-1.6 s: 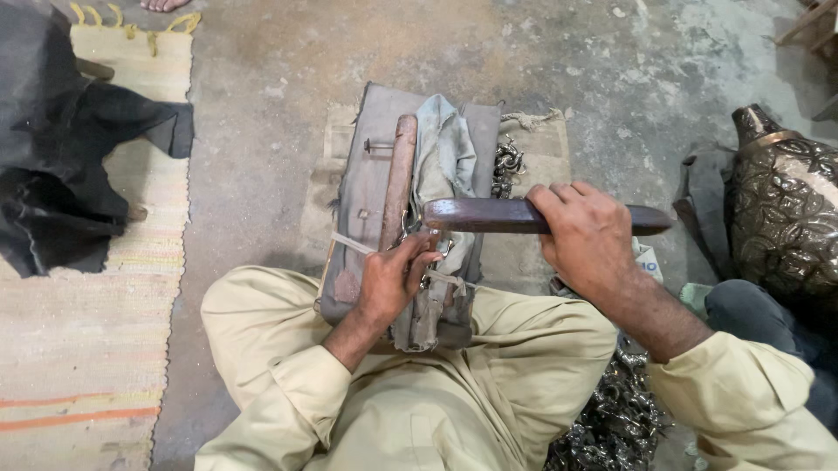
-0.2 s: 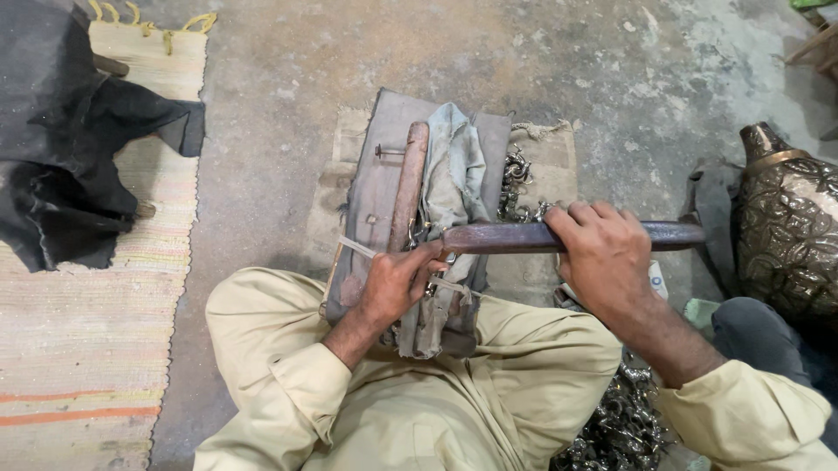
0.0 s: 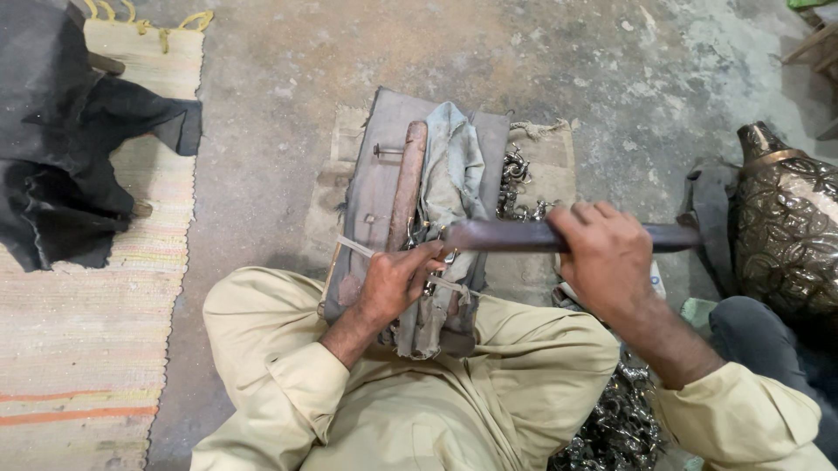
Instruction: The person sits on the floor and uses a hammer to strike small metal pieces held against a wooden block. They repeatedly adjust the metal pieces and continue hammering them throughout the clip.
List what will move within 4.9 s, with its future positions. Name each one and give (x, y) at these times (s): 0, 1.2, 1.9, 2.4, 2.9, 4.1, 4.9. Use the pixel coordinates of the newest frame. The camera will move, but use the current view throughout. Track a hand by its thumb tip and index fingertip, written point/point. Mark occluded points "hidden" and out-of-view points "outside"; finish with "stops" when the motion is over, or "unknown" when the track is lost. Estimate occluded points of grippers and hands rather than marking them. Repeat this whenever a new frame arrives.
dark wooden mallet bar: (571, 237) (571, 215) (566, 235) (556, 237) (564, 234) (569, 234) (476, 230)
small chisel with orange-brown handle: (440, 253) (437, 249) (436, 255) (440, 255) (445, 254) (443, 253) (409, 291)
left hand: (425, 266)/(439, 243) (431, 262)/(434, 244) (424, 266)/(434, 247) (421, 266)/(439, 249) (418, 269)/(440, 248) (425, 264)/(440, 246) (416, 301)/(408, 285)
right hand: (567, 246)/(554, 219) (560, 224)/(565, 197) (565, 244)/(548, 219) (560, 249)/(552, 216) (558, 245)/(559, 217) (565, 245)/(565, 221) (448, 243)/(466, 219)

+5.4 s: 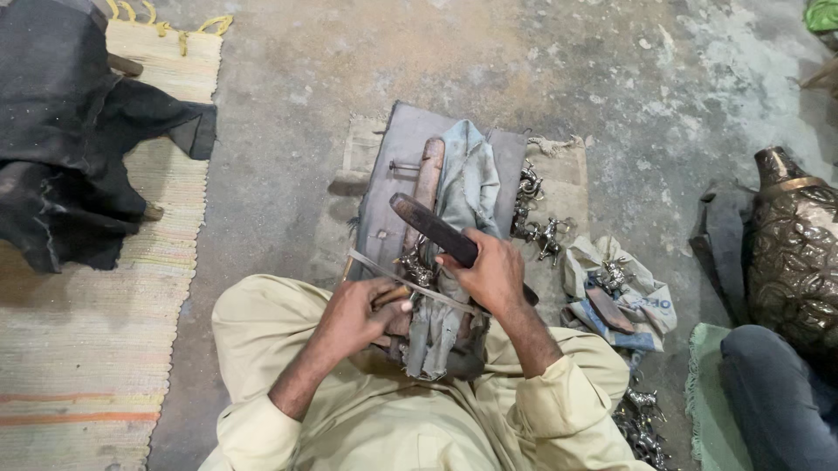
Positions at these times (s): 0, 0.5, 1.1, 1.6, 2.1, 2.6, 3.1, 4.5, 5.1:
dark wooden mallet bar: (461, 247) (500, 265) (508, 331) (524, 312) (525, 314) (548, 321) (521, 324) (506, 328) (522, 298)
small chisel with orange-brown handle: (392, 296) (386, 238) (445, 276) (445, 277) (445, 276) (445, 278) (446, 282) (421, 244) (435, 262)
left hand: (411, 304)/(403, 281) (390, 250)/(393, 231) (436, 284)/(459, 261) (436, 289)/(449, 263) (432, 286)/(449, 263) (424, 283)/(449, 266) (419, 280)/(450, 269) (426, 264)/(429, 232) (428, 277)/(439, 252)
right hand: (436, 259)/(461, 247) (475, 282)/(483, 279) (489, 342)/(490, 321) (511, 319)/(529, 294) (518, 325)/(532, 300) (520, 322)/(542, 311) (518, 344)/(532, 315) (488, 340)/(492, 319) (526, 313)/(530, 275)

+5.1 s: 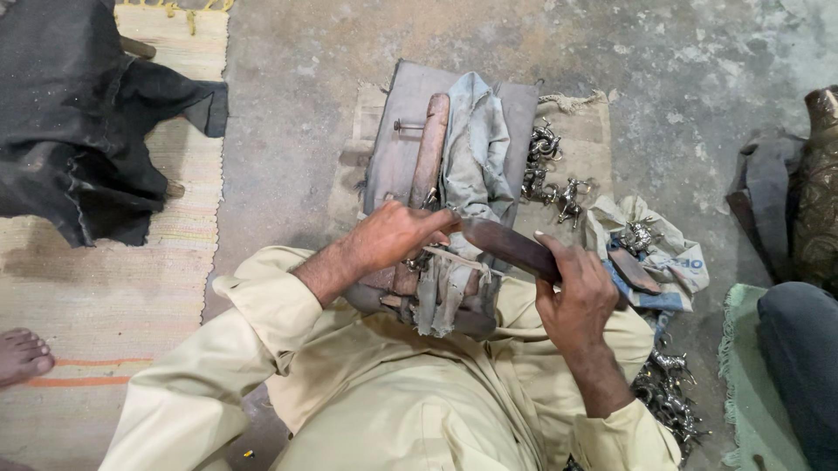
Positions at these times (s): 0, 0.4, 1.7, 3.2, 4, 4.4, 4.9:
dark wooden mallet bar: (540, 260) (548, 258) (547, 262) (529, 261) (553, 231) (547, 243) (551, 242)
right hand: (544, 275)/(546, 236) (549, 271)/(554, 237) (543, 273)/(553, 249) (512, 268)/(529, 254) (542, 239)/(556, 216) (544, 254)/(545, 225) (551, 252)/(556, 225)

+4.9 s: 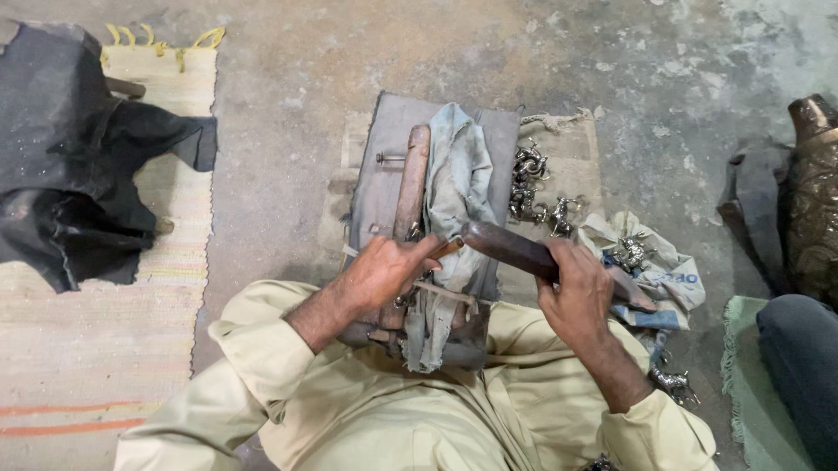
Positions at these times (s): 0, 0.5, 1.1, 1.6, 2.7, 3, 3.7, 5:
dark wooden mallet bar: (542, 263) (554, 263) (545, 276) (514, 267) (518, 266) (528, 272) (501, 191) (505, 175)
small chisel with orange-brown handle: (444, 250) (444, 256) (444, 259) (381, 226) (365, 246) (402, 232) (397, 250) (407, 248)
left hand: (426, 266)/(436, 241) (419, 270)/(440, 246) (420, 273)/(443, 247) (384, 239)/(383, 228) (368, 252)/(372, 237) (412, 247)/(399, 222) (417, 252)/(398, 238) (419, 255)/(405, 238)
right hand: (543, 272)/(546, 246) (542, 272)/(555, 246) (546, 288)/(544, 261) (486, 286)/(494, 269) (501, 273)/(496, 260) (510, 279)/(500, 262) (505, 203)/(488, 175) (515, 190)/(501, 164)

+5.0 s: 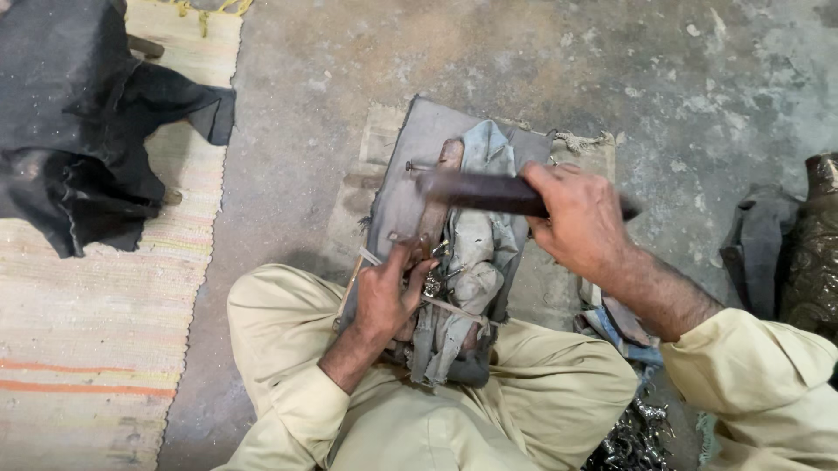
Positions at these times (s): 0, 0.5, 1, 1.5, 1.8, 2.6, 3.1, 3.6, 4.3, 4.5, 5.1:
dark wooden mallet bar: (526, 198) (542, 200) (545, 204) (523, 189) (549, 201) (553, 203) (561, 222) (516, 293) (513, 285) (553, 268) (535, 272)
small chisel with orange-brown handle: (416, 254) (415, 256) (417, 257) (419, 257) (422, 256) (423, 256) (399, 253) (413, 238) (435, 248) (438, 245) (453, 228)
left hand: (427, 263)/(415, 244) (425, 266)/(417, 244) (428, 267)/(423, 246) (435, 267)/(423, 244) (435, 269)/(423, 245) (434, 270)/(427, 244) (420, 262)/(414, 245) (418, 257)/(409, 228) (423, 263)/(441, 234) (433, 261)/(445, 233) (450, 246)/(459, 210)
right hand: (533, 214)/(524, 187) (537, 210)/(519, 186) (542, 220)/(523, 187) (528, 206)/(520, 177) (547, 211)/(525, 187) (550, 220)/(533, 189) (556, 239)/(537, 208) (492, 316)/(500, 310) (499, 300)/(513, 281) (537, 275)/(559, 256) (515, 296)/(527, 281)

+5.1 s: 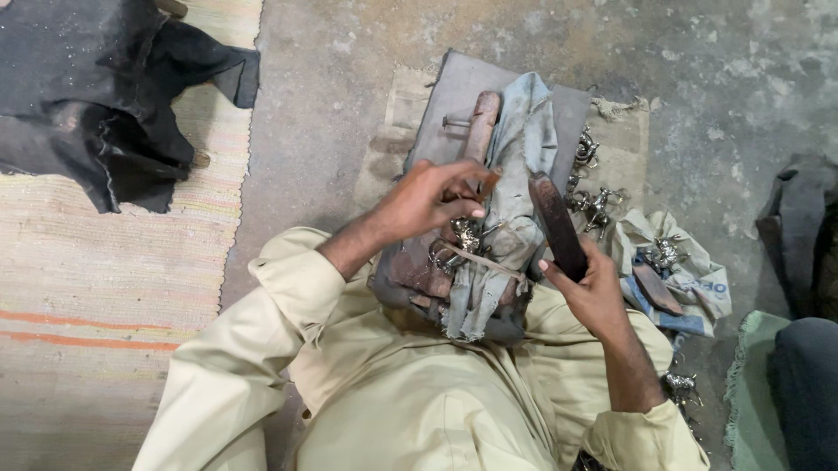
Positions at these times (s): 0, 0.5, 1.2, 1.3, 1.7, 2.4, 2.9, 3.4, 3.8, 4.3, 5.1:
dark wooden mallet bar: (563, 241) (590, 244) (594, 249) (603, 245) (585, 246) (537, 282) (523, 274) (494, 267) (503, 258) (538, 268) (592, 289)
small chisel with orange-brown handle: (483, 191) (502, 214) (500, 214) (498, 215) (485, 208) (482, 229) (419, 218) (435, 269) (445, 256) (436, 210) (510, 237)
small shiny metal animal figurine: (461, 238) (461, 238) (461, 238) (461, 238) (461, 238) (461, 238) (461, 238) (462, 240) (481, 243) (483, 250) (483, 250)
left hand: (479, 209)/(489, 172) (488, 226)/(508, 199) (486, 227)/(505, 200) (486, 228)/(504, 202) (477, 224)/(490, 195) (477, 245)/(489, 212) (412, 226)/(420, 215) (450, 276)/(447, 293) (471, 292)/(438, 223) (423, 213)/(432, 202) (484, 246)/(518, 224)
right hand: (542, 264)/(554, 250) (588, 255)/(603, 230) (591, 263)/(603, 235) (589, 254)/(611, 235) (581, 264)/(592, 231) (515, 297)/(521, 279) (499, 292)/(506, 278) (483, 287)/(496, 275) (482, 291)/(507, 265) (505, 289)/(521, 280) (570, 305)/(588, 295)

